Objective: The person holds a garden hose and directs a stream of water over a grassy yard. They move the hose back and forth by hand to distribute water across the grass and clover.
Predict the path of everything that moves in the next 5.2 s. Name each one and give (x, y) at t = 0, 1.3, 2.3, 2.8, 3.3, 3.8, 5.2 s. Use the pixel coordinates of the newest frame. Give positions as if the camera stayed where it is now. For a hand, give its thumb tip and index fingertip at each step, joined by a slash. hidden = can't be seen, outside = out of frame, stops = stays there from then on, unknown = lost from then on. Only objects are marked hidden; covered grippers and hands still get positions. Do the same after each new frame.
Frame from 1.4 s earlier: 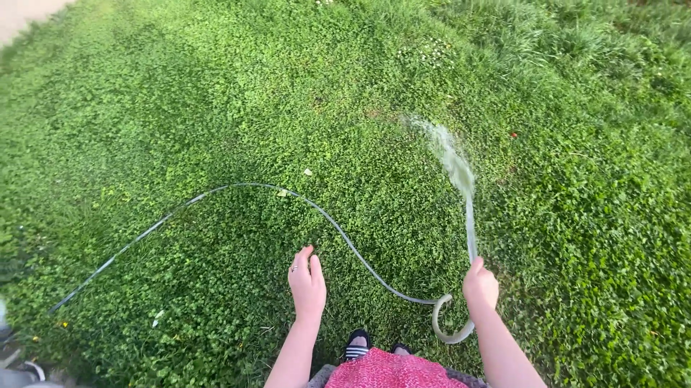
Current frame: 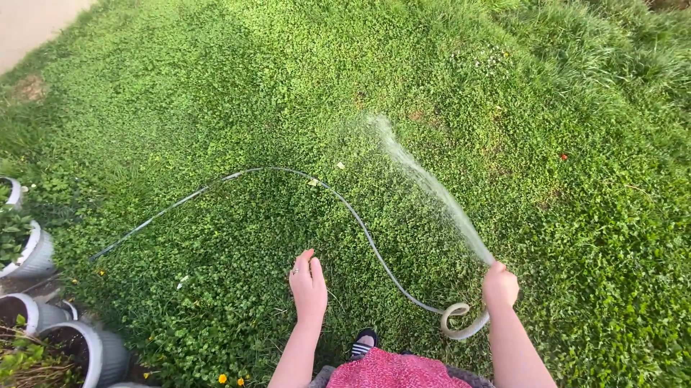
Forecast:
grey garden hose: (471, 330) (477, 311) (489, 213) (469, 174) (416, 144) (346, 82) (151, 101)
left hand: (313, 260)/(313, 250) (302, 226)/(306, 219) (334, 139)/(333, 138) (311, 123)/(309, 123) (258, 112)/(255, 115) (213, 83)/(211, 84) (164, 28)/(168, 34)
right hand: (502, 266)/(487, 283) (541, 272)/(529, 284) (507, 153)/(506, 161) (481, 115)/(479, 134) (412, 92)/(417, 111) (329, 8)/(330, 31) (263, 7)/(265, 23)

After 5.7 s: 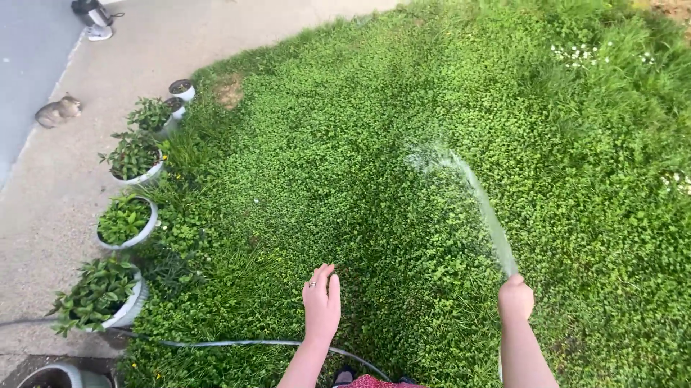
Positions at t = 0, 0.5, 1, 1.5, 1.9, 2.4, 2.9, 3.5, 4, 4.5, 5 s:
grey garden hose: (281, 343) (401, 320) (427, 251) (425, 304) (424, 333) (450, 333) (496, 362) (482, 356) (455, 333) (447, 331) (429, 264)
left hand: (333, 277)/(336, 268) (403, 292)/(412, 294) (344, 287)/(341, 297) (316, 300)/(318, 314) (333, 289)/(322, 307) (385, 322)/(378, 322) (366, 305)/(369, 314) (349, 277)/(355, 279) (283, 285)/(290, 286) (245, 257)/(260, 260) (252, 189)/(264, 196)
right hand: (520, 276)/(510, 289) (396, 204)/(388, 218) (494, 130)/(485, 152) (510, 231)/(517, 233) (506, 274)/(510, 270) (530, 273)/(522, 283) (555, 272)/(543, 298) (522, 269)/(507, 293) (487, 243)/(481, 264) (495, 253)/(478, 279) (459, 202)/(464, 206)

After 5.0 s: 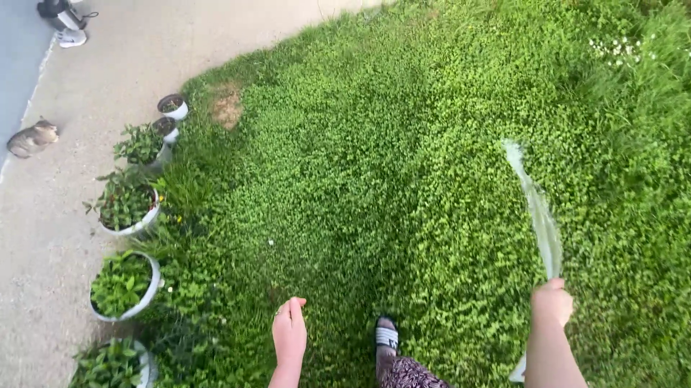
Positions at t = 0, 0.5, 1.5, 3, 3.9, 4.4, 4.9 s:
grey garden hose: (518, 372) (479, 271) (377, 107) outside outside outside outside
left hand: (291, 302)/(305, 303) (283, 196)/(293, 199) (273, 65)/(277, 69) outside outside outside outside
right hand: (551, 289)/(555, 291) (512, 207)/(521, 206) (414, 55)/(402, 66) outside outside outside outside

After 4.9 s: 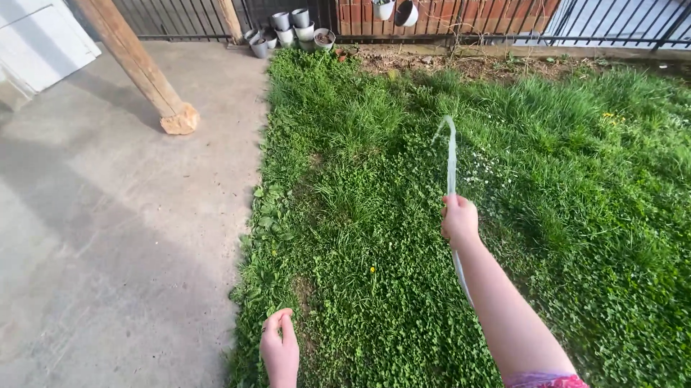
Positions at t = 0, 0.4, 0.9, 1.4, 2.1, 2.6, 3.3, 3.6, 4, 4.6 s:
grey garden hose: (463, 282) (482, 342) (527, 375) (533, 380) outside outside (530, 384) (523, 377) (506, 365) (492, 361)
left hand: (284, 318)/(292, 312) (299, 301)/(306, 297) (331, 308)/(333, 302) (380, 293)/(368, 278) (420, 294)/(401, 278) (417, 293)/(399, 278) (407, 295)/(391, 281) (393, 300)/(378, 287) (371, 309)/(354, 298) (350, 313)/(335, 302)
right hand: (448, 198)/(439, 202) (477, 242)/(474, 255) (545, 263)/(540, 287) (573, 284)/(559, 304) (585, 311)/(569, 331) (599, 320)/(579, 338) (553, 291)/(540, 310) (532, 282)/(521, 300) (509, 273)/(499, 294) (497, 268)/(485, 287)

